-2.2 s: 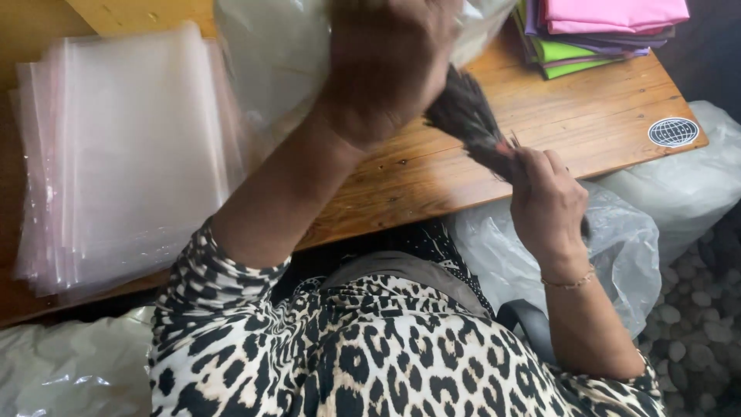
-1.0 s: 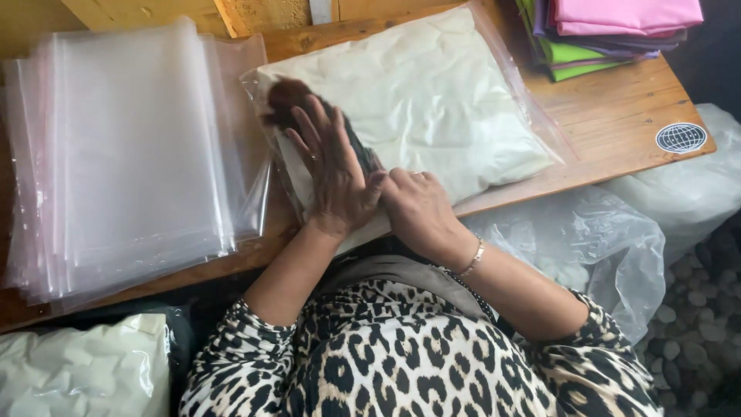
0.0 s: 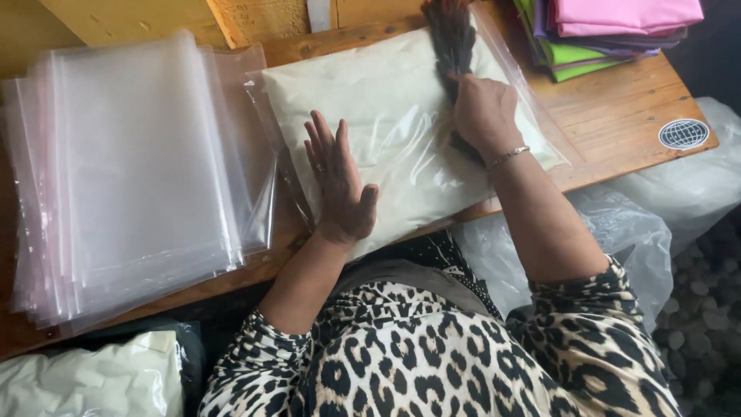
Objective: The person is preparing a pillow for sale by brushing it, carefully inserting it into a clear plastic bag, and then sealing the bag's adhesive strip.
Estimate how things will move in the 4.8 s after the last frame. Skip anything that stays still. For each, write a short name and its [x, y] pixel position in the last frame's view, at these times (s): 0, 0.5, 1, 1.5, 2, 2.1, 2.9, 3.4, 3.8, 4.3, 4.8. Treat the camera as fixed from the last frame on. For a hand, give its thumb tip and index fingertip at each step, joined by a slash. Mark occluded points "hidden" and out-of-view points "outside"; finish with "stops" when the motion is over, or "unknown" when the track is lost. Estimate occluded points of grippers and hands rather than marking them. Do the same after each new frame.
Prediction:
cream pillow in clear plastic bag: [403, 133] [407, 126] [420, 116] [416, 117] [400, 125] [405, 127] [404, 135] [403, 134] [416, 122] [406, 127] [400, 132]
black feather duster: [459, 67] [462, 100] [374, 150] [361, 154] [499, 71] [485, 73] [438, 81] [494, 63] [358, 169] [419, 119] [532, 94]
left hand: [372, 189]/[339, 122] [364, 201]/[333, 124] [365, 194]/[331, 122] [361, 201]/[322, 122] [363, 176]/[334, 125] [365, 183]/[323, 123] [371, 173]/[327, 126] [369, 169]/[326, 127] [367, 172]/[324, 126] [370, 170]/[327, 125] [375, 168]/[331, 126]
right hand: [474, 97]/[450, 77] [473, 148]/[479, 142] [406, 205]/[407, 188] [406, 210]/[389, 192] [511, 107]/[492, 89] [492, 108]/[499, 101] [455, 112]/[454, 108] [501, 86]/[503, 83] [405, 217]/[387, 194] [445, 175]/[445, 163] [537, 135]/[540, 136]

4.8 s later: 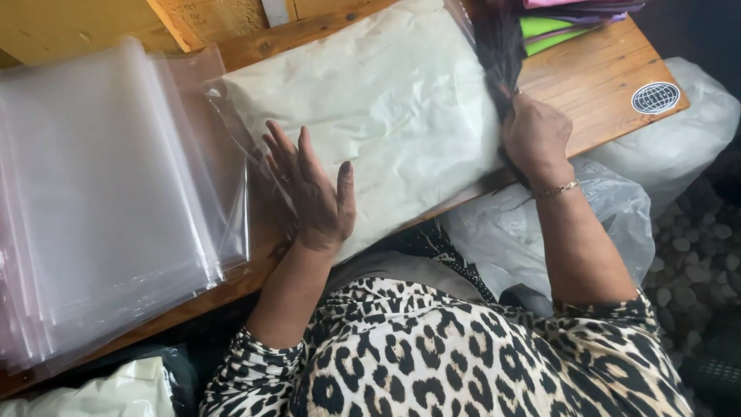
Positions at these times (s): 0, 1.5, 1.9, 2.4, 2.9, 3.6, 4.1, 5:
cream pillow in clear plastic bag: [373, 125] [383, 111] [377, 130] [379, 123] [382, 124] [378, 125] [382, 149] [383, 150]
black feather duster: [505, 72] [329, 143] [426, 51] [455, 73] [388, 153] [490, 83] [409, 106] [527, 81]
left hand: [351, 166]/[301, 126] [360, 179]/[296, 126] [359, 180]/[295, 128] [355, 187]/[287, 126] [358, 182]/[297, 124] [380, 188]/[346, 142] [390, 225]/[352, 175] [395, 201]/[364, 157]
right hand: [514, 113]/[517, 114] [378, 175]/[354, 160] [439, 61]/[434, 62] [479, 120]/[477, 105] [437, 201]/[423, 177] [520, 127]/[511, 119] [453, 126]/[429, 114] [548, 97]/[551, 83]

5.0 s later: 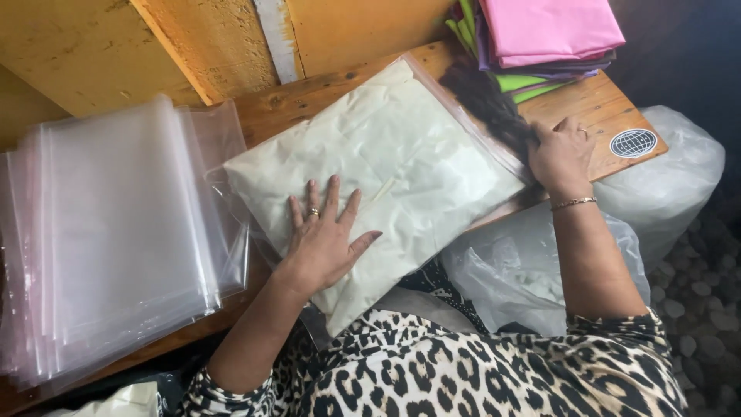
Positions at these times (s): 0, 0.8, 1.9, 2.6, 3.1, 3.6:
cream pillow in clear plastic bag: [370, 188] [372, 207] [297, 187] [178, 228] [177, 234] [167, 237]
black feather duster: [509, 127] [493, 146] hidden hidden hidden hidden
left hand: [380, 233]/[355, 193] [318, 137]/[285, 146] unknown
right hand: [528, 142]/[530, 129] [435, 258]/[437, 231] [377, 139]/[376, 122] [291, 240]/[289, 203] [281, 258]/[278, 208] [274, 316]/[254, 258]

